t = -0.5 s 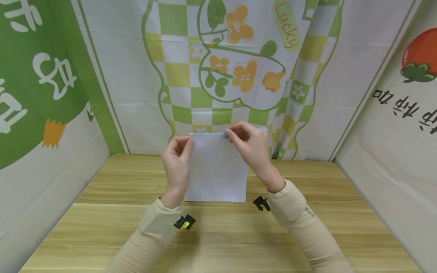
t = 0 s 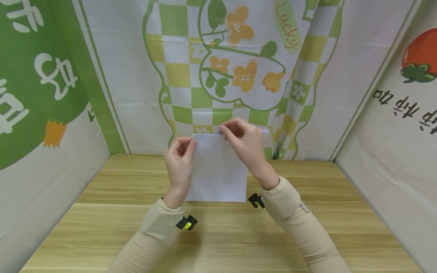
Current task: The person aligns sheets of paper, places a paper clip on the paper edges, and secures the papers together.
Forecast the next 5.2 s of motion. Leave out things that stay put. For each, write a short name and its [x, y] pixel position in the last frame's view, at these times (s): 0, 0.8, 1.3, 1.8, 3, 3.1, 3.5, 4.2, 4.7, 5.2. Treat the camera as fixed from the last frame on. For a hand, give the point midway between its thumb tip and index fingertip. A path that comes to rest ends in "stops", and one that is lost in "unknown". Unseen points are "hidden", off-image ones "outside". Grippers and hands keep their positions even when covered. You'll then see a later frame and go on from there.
blue paper clip: [221, 132] [209, 130] [206, 131] [206, 132] [210, 133] [210, 133] [210, 134] [210, 136] stops
right hand: [215, 128] [205, 127] [202, 129] [203, 129] [205, 130] [205, 130] [205, 131] [206, 132] stops

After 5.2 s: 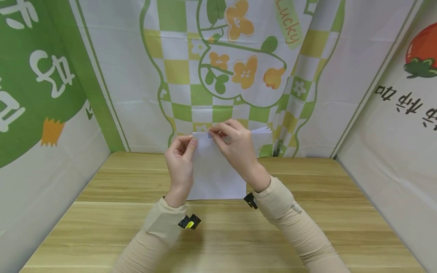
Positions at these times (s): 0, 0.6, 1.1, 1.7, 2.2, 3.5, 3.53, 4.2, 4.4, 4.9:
right hand: [205, 133] [204, 133] [204, 134] [205, 134] [206, 134] [205, 134] [205, 134] [205, 134] [206, 135] [219, 134]

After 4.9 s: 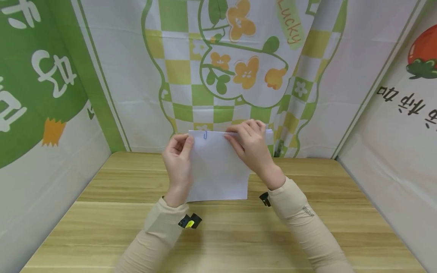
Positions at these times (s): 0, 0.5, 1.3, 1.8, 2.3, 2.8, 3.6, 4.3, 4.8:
stack of white paper sheets: [221, 165] [221, 165] [222, 166] [223, 166] [223, 166] [226, 168] [229, 170] [232, 177] [231, 179]
blue paper clip: [205, 134] [202, 131] [201, 130] [200, 129] [200, 129] [202, 128] [206, 124] [213, 131] [214, 134]
left hand: [187, 136] [184, 134] [183, 133] [182, 132] [183, 133] [193, 143] [197, 158] [201, 162] [202, 163]
right hand: [220, 134] [239, 130] [252, 134] [248, 151] [246, 163] [248, 162] [252, 162] [252, 163] [252, 166]

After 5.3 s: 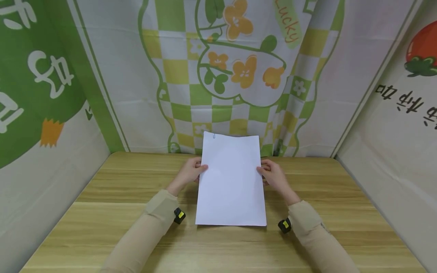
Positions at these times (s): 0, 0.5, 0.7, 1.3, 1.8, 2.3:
stack of white paper sheets: [231, 179] [231, 181] [231, 183] [231, 187] [232, 192] hidden
blue paper clip: [214, 136] [215, 141] [215, 143] [215, 149] [216, 155] hidden
left hand: [203, 163] [203, 166] [204, 167] [204, 172] [204, 177] unknown
right hand: [250, 165] [250, 166] [250, 167] [249, 173] [250, 175] unknown

